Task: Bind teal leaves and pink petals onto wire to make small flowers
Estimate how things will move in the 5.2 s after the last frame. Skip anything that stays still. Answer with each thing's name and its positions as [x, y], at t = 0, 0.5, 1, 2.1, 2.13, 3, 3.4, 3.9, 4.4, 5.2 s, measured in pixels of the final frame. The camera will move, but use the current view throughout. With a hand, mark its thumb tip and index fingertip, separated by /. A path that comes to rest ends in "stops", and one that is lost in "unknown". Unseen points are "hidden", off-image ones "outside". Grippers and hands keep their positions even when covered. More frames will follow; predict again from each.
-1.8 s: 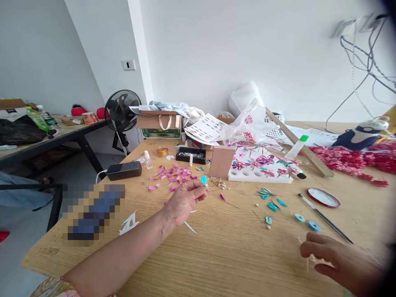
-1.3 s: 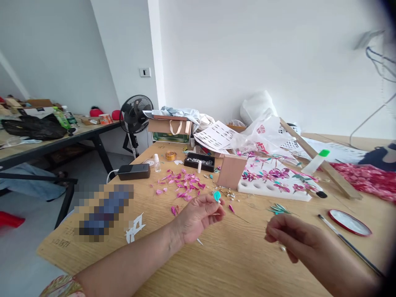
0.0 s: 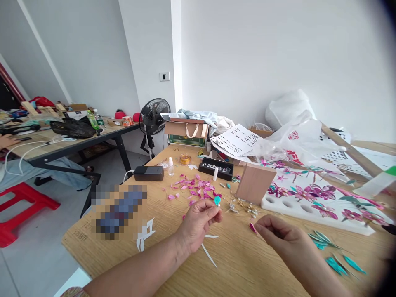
teal leaf sprig with pearl on wire: [217, 200] [228, 214] [232, 219] [230, 214] [228, 212] [234, 220] [234, 228] [226, 210] [247, 255] [248, 266]
left hand: [221, 208]/[217, 213] [234, 221]/[232, 227] [235, 228]/[233, 232] [229, 222]/[229, 226] [228, 220]/[227, 224] [234, 230]/[233, 235] [229, 233]/[230, 242] [226, 219]/[225, 223] [244, 264]/[241, 269] [242, 265]/[240, 277]
right hand: [254, 224]/[259, 237] [236, 231]/[235, 241] [239, 231]/[235, 237] [239, 229]/[241, 242] [238, 230]/[241, 243] [242, 227]/[245, 240] [237, 242]/[242, 260] [234, 234]/[239, 249] [240, 236]/[248, 253] [239, 239]/[250, 258]

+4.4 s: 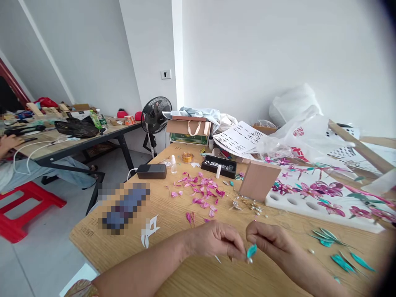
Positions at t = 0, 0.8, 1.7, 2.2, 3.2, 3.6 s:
teal leaf sprig with pearl on wire: [251, 252] [253, 262] [228, 207] [228, 205] [230, 207] [226, 205]
left hand: [248, 260]/[246, 265] [246, 261]/[244, 273] [227, 213]/[229, 217] stops
right hand: [244, 233]/[253, 250] [244, 236]/[255, 254] [237, 227]/[243, 240] [241, 221]/[240, 210] [225, 221]/[228, 231] [228, 221]/[228, 229]

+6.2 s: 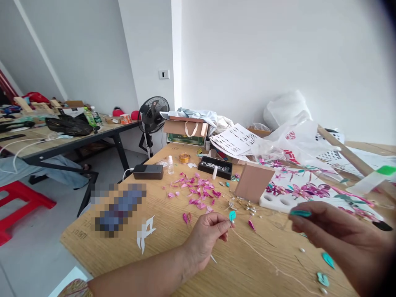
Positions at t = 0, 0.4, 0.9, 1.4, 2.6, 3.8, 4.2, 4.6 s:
teal leaf sprig with pearl on wire: [232, 216] [228, 211] [227, 212] [229, 213] [231, 218] [234, 217] [225, 208] [248, 244]
teal leaf on wire: [300, 214] [241, 223] [234, 224] [236, 223] hidden [238, 229] [228, 218] [250, 259]
left hand: [234, 224]/[233, 228] [228, 218]/[229, 222] [227, 219]/[229, 224] [229, 220]/[229, 226] [229, 224]/[234, 232] [232, 224]/[232, 230] [219, 214]/[223, 218] [242, 244]/[242, 250]
right hand: [279, 219]/[280, 215] [237, 226]/[234, 226] [234, 227]/[228, 224] [236, 227]/[232, 224] [234, 232]/[239, 248] [242, 218]/[247, 232] [225, 233]/[230, 250] [242, 222]/[248, 235]

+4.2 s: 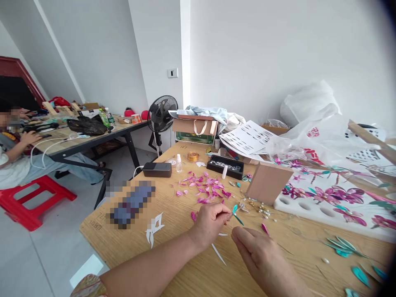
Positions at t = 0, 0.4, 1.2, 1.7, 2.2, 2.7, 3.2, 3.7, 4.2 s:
teal leaf sprig with pearl on wire: [235, 210] [261, 249] [259, 249] [233, 207] [230, 203] [228, 200] [235, 207] stops
teal leaf on wire: [239, 219] [263, 265] [259, 264] [238, 216] [235, 212] [233, 208] [241, 218] stops
left hand: [229, 215]/[234, 220] [254, 248]/[254, 254] [252, 249]/[250, 256] [226, 212]/[231, 216] [227, 209]/[230, 213] [224, 207]/[227, 212] [231, 214]/[234, 220] stops
right hand: [235, 235]/[241, 253] [254, 225]/[261, 239] [253, 228]/[262, 244] [238, 227]/[243, 243] [233, 224]/[240, 238] [248, 221]/[248, 207] [235, 217]/[237, 225] [234, 216]/[238, 226] [234, 218]/[238, 231]

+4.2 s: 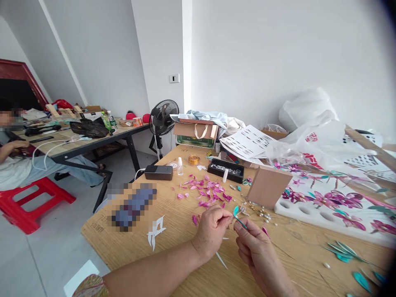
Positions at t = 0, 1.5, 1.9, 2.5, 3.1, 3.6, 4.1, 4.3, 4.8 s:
pale pink thread: hidden [243, 240] [258, 247] hidden hidden hidden hidden hidden hidden
teal leaf on wire: [241, 223] [240, 223] [235, 218] [234, 215] stops
right hand: [235, 221]/[239, 234] [247, 253]/[257, 273] [290, 278]/[284, 253] [228, 219]/[228, 218] [226, 223]/[224, 224] [228, 225]/[226, 229] [229, 228]/[228, 234] [227, 228]/[227, 234] [225, 228]/[221, 227]

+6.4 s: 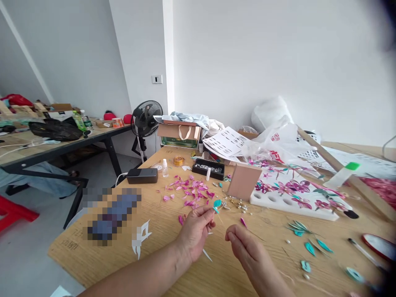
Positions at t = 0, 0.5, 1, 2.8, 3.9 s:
teal leaf sprig with pearl on wire: [217, 205] [229, 218] [230, 219] [229, 217] [232, 223]
pale pink thread: [223, 223] [263, 270] [262, 266] [261, 260] hidden
teal leaf on wire: [216, 210] [227, 226] [229, 228] [227, 226] [231, 230]
teal leaf on wire: [317, 248] [317, 248] [316, 244] [289, 229] [239, 221]
left hand: [216, 211]/[213, 216] [227, 223]/[226, 226] [227, 225]/[229, 229] [226, 222]/[225, 224] [229, 226]/[230, 231]

